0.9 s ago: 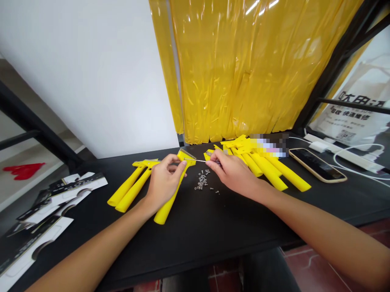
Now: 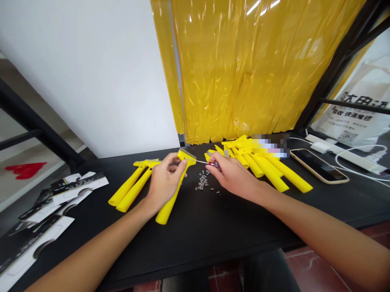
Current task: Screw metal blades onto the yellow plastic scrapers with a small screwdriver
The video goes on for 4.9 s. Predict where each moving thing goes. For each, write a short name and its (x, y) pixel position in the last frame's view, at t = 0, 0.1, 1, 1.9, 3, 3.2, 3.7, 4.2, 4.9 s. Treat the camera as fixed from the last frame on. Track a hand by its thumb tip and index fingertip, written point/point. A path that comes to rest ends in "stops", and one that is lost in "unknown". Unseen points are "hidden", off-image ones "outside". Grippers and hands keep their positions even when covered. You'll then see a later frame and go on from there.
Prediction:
yellow plastic scraper: (175, 187) (175, 187) (175, 187) (174, 186) (174, 185) (174, 186) (175, 195) (178, 196) (179, 205)
left hand: (187, 163)/(186, 161) (187, 163)/(186, 160) (188, 163)/(187, 162) (189, 164)/(186, 167) (194, 172)/(192, 162) (196, 171)/(194, 160) (201, 186)/(196, 158) (200, 172)/(202, 172) (207, 180)/(205, 191)
right hand: (208, 167)/(211, 167) (208, 165)/(211, 169) (207, 163)/(212, 175) (213, 167)/(211, 167) (206, 168)/(202, 167) (205, 165)/(203, 164) (201, 171)/(202, 173) (206, 166)/(202, 164) (200, 174)/(198, 175)

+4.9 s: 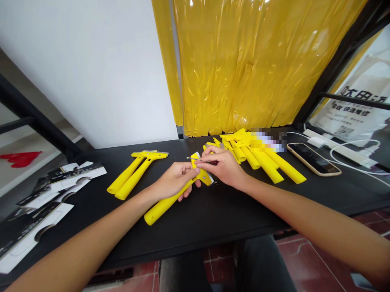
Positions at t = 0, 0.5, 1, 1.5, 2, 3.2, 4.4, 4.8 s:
yellow plastic scraper: (177, 193) (177, 193) (177, 195) (176, 195) (189, 177) (156, 175) (174, 191) (175, 188)
small screwdriver: (207, 161) (204, 162) (202, 162) (203, 157) (208, 154) (212, 160) (207, 162) (207, 146)
left hand: (204, 170)/(202, 181) (204, 169)/(201, 179) (205, 171)/(200, 182) (205, 172)/(200, 183) (197, 179)/(200, 159) (181, 154)/(175, 161) (201, 170)/(194, 179) (197, 166)/(194, 174)
right hand: (198, 165)/(196, 166) (198, 165)/(194, 164) (198, 165)/(198, 168) (199, 166)/(197, 158) (199, 164)/(207, 164) (210, 166)/(212, 168) (199, 167)/(202, 170) (207, 148)/(203, 154)

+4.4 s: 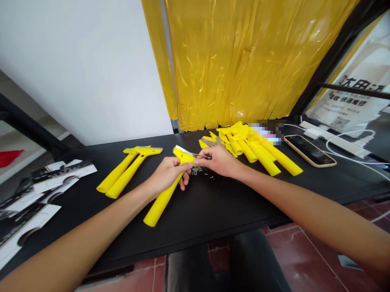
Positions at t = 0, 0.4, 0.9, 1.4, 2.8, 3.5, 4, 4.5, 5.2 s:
small screwdriver: (202, 157) (203, 140) (211, 140) (210, 144) (209, 151) (206, 150) stops
left hand: (197, 165)/(190, 174) (193, 161)/(189, 170) (189, 157)/(185, 167) (192, 158)/(187, 168) (192, 160)/(187, 169) (188, 158)/(183, 167) (186, 157)/(182, 166) stops
right hand: (194, 162)/(198, 165) (202, 142)/(199, 149) (208, 137)/(214, 136) (205, 142)/(211, 144) (201, 151)/(206, 151) (204, 148)/(210, 149) (206, 152)/(206, 148) stops

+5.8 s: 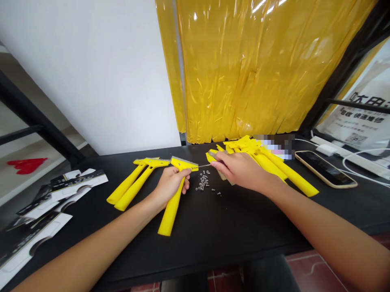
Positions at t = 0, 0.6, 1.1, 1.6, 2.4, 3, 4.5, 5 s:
yellow plastic scraper: (175, 195) (175, 199) (175, 195) (175, 193) (167, 186) (155, 185) (151, 179) (149, 179)
small screwdriver: (213, 164) (215, 165) (213, 166) (213, 158) (211, 154) hidden (290, 150) (302, 141)
yellow plastic scraper: (294, 175) (294, 175) (294, 175) (294, 175) (294, 175) (294, 175) (294, 175) (300, 157)
left hand: (192, 170)/(190, 179) (196, 176)/(191, 183) (193, 172)/(190, 181) (191, 167)/(186, 176) (185, 161)/(180, 169) (174, 168)/(169, 156) (170, 168)/(165, 161) (175, 165)/(169, 155)
right hand: (214, 164)/(217, 163) (215, 167)/(216, 163) (212, 169)/(216, 164) (216, 156)/(219, 160) (219, 150)/(222, 163) unknown

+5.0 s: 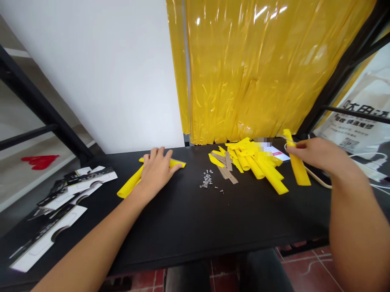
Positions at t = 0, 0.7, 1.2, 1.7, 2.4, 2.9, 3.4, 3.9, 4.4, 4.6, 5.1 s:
small screwdriver: (299, 144) (218, 157) (218, 158) (222, 156) (226, 157) (226, 150) (210, 168) (208, 170) (211, 166) (219, 165) (217, 161)
yellow plastic scraper: (296, 158) (180, 180) (176, 182) (176, 186) (177, 186) (177, 187) (176, 192) (176, 195) stops
metal scraper blade: hidden hidden hidden hidden (219, 157) (221, 151) (203, 174) stops
left hand: (180, 163)/(174, 155) (191, 158)/(195, 164) (194, 166)/(192, 174) (197, 168)/(192, 178) (199, 172)/(194, 180) (200, 174)/(196, 180) (202, 179)/(201, 178) (205, 180)/(196, 187) (205, 178)/(196, 188) stops
right hand: (284, 149)/(292, 154) (210, 159)/(212, 171) (215, 163)/(219, 161) (220, 159)/(224, 159) (224, 161)/(227, 162) (222, 152)/(225, 157) (204, 174)/(209, 179) (203, 173)/(207, 179) (205, 169)/(210, 179) (215, 167)/(221, 176) (212, 162)/(220, 164)

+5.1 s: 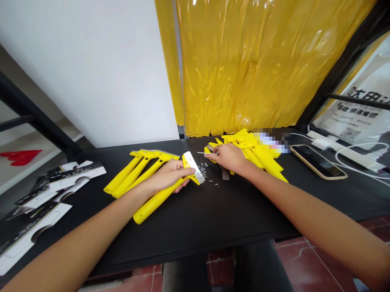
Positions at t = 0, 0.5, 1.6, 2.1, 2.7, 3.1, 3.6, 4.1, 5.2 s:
small screwdriver: (213, 154) (210, 150) (203, 152) (205, 154) (202, 158) (203, 156) stops
metal scraper blade: (194, 167) (195, 168) (192, 162) (196, 169) (198, 170) stops
yellow plastic clamp plate: (208, 153) (211, 151) (197, 164) (196, 162) (195, 166) (197, 164) (197, 163) (196, 165) (196, 168)
left hand: (197, 171)/(188, 184) (198, 172)/(188, 184) (197, 171)/(190, 180) (196, 172)/(190, 181) (193, 167)/(195, 175) (201, 170)/(192, 177) (202, 172)/(193, 179) (202, 175)/(191, 181) (200, 177)/(191, 183)
right hand: (207, 155)/(215, 157) (211, 150)/(213, 154) (197, 165)/(201, 164) (195, 162)/(195, 157) (194, 168)/(193, 162) (195, 167)/(199, 165) (195, 168)/(201, 164) (196, 171)/(200, 164) (197, 167)/(201, 166)

